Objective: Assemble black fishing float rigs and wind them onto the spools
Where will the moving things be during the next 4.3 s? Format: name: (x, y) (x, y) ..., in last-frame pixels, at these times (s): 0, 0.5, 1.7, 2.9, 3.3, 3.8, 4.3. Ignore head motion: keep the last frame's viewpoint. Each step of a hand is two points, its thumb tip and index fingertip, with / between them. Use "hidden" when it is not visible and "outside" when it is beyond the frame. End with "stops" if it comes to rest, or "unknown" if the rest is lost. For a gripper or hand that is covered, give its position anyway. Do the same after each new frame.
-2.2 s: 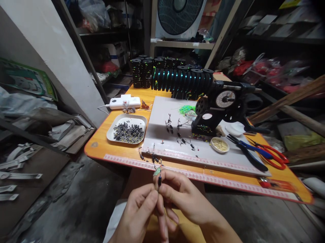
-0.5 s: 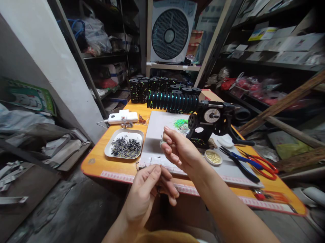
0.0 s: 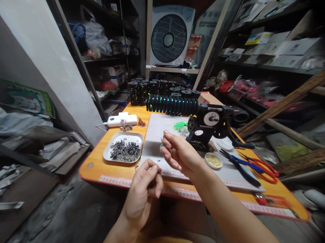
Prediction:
black fishing rig on thin line: (155, 184) (156, 186) (169, 207) (168, 166) (164, 182) (161, 204) (156, 216)
left hand: (158, 163)/(158, 175) (156, 166)/(159, 178) (167, 186)/(182, 213) (170, 158)/(180, 170) (164, 167)/(175, 181) (163, 181)/(177, 194) (159, 189)/(170, 211)
right hand: (163, 130)/(169, 147) (167, 126)/(159, 125) (170, 139)/(179, 153) (167, 140)/(160, 150) (166, 138)/(175, 154) stops

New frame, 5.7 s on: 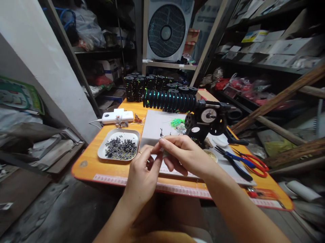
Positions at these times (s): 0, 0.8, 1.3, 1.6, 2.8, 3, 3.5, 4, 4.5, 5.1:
black fishing rig on thin line: (159, 155) (160, 188) (160, 194) (156, 194) (171, 154) (165, 184) (163, 196) (160, 176) (167, 154) (162, 181)
left hand: (162, 155)/(165, 151) (164, 173)/(168, 184) (163, 176)/(172, 186) (163, 175)/(164, 179) (176, 158)/(186, 169) (165, 169)/(184, 188) (164, 179)/(190, 200) (167, 144)/(176, 143) (171, 146)/(177, 156) (166, 164)/(175, 178)
right hand: (159, 141)/(154, 155) (163, 135)/(169, 149) (162, 135)/(166, 149) (166, 133)/(158, 137) (173, 132)/(175, 148) (171, 132)/(173, 146) (171, 133)/(172, 147) (172, 132)/(161, 139) (172, 125)/(175, 138) (168, 124)/(175, 137)

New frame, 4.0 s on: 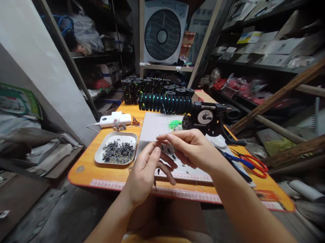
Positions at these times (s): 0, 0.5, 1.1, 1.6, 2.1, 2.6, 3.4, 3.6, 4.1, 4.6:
black fishing rig on thin line: (155, 181) (163, 157) (157, 186) (153, 193) (155, 200) (150, 176) (155, 180) (158, 179) (156, 170) (158, 171)
left hand: (162, 148)/(172, 146) (166, 149)/(173, 159) (162, 168)/(171, 182) (158, 176)/(167, 189) (158, 180)/(167, 198) (157, 168)/(161, 160) (165, 155)/(162, 165) (164, 160)/(165, 170) (156, 157)/(160, 165) (159, 157)/(157, 165)
right hand: (166, 136)/(156, 142) (167, 127)/(171, 141) (164, 127)/(170, 140) (162, 128)/(167, 141) (164, 128)/(168, 141) (162, 129)/(155, 141) (165, 126)/(167, 138) (164, 125)/(167, 139) (165, 125)/(167, 140) (163, 127)/(163, 142)

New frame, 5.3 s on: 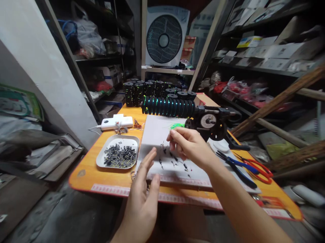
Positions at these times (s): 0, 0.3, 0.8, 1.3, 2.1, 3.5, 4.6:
black fishing rig on thin line: (161, 162) (175, 159) (174, 205) (173, 217) (172, 162) (160, 223) (166, 211)
left hand: (158, 173)/(155, 152) (178, 162)/(184, 172) (171, 187)/(183, 210) (170, 197)/(180, 224) (174, 158)/(183, 167) (162, 196)/(176, 219) (166, 205)/(178, 235)
right hand: (170, 131)/(170, 143) (178, 136)/(178, 154) (175, 140)/(178, 156) (176, 141)/(178, 157) (173, 147)/(167, 162) (170, 138)/(175, 156) (174, 139)/(176, 155)

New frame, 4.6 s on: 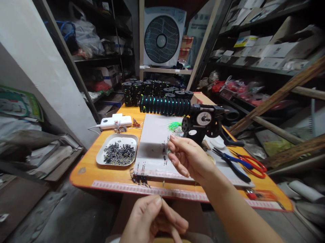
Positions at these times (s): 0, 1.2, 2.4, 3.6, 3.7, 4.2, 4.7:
black fishing rig on thin line: (162, 201) (165, 191) (165, 200) (156, 183) (156, 182) (165, 160) (172, 183)
left hand: (162, 196)/(174, 223) (171, 167)/(171, 179) (166, 178)/(173, 186) (156, 183)/(153, 165) (156, 185)/(153, 167) (158, 166)/(161, 152) (174, 183)/(186, 204)
right hand: (170, 135)/(172, 150) (171, 131)/(176, 147) (170, 132)/(164, 144) (166, 124)/(166, 121) (166, 124)/(165, 120) (175, 131)/(173, 148) (173, 141)/(179, 158)

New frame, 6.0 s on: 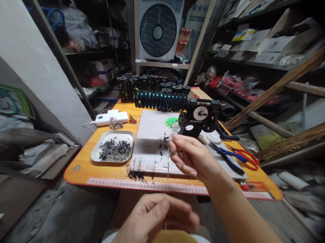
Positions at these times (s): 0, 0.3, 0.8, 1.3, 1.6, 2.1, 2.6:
black fishing rig on thin line: (167, 213) (161, 176) (167, 200) (162, 205) (156, 211) (153, 219) (155, 219)
left hand: (168, 196)/(187, 205) (161, 160)/(178, 167) (168, 170)/(179, 191) (164, 184)/(178, 196) (159, 188)/(178, 193) (155, 195)/(170, 217) (160, 194)/(175, 215)
right hand: (173, 136)/(174, 152) (173, 137)/(165, 150) (171, 135)/(178, 151) (171, 134)/(178, 150) (169, 144)/(164, 157) (156, 196)/(154, 194) (159, 189)/(158, 191)

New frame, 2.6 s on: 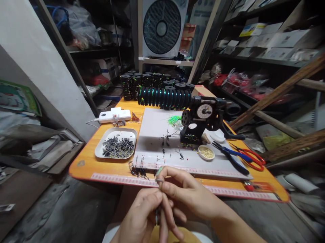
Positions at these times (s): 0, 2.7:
black fishing rig on thin line: (157, 215) (154, 206)
right hand: (161, 186)/(161, 188) (148, 212)/(149, 217)

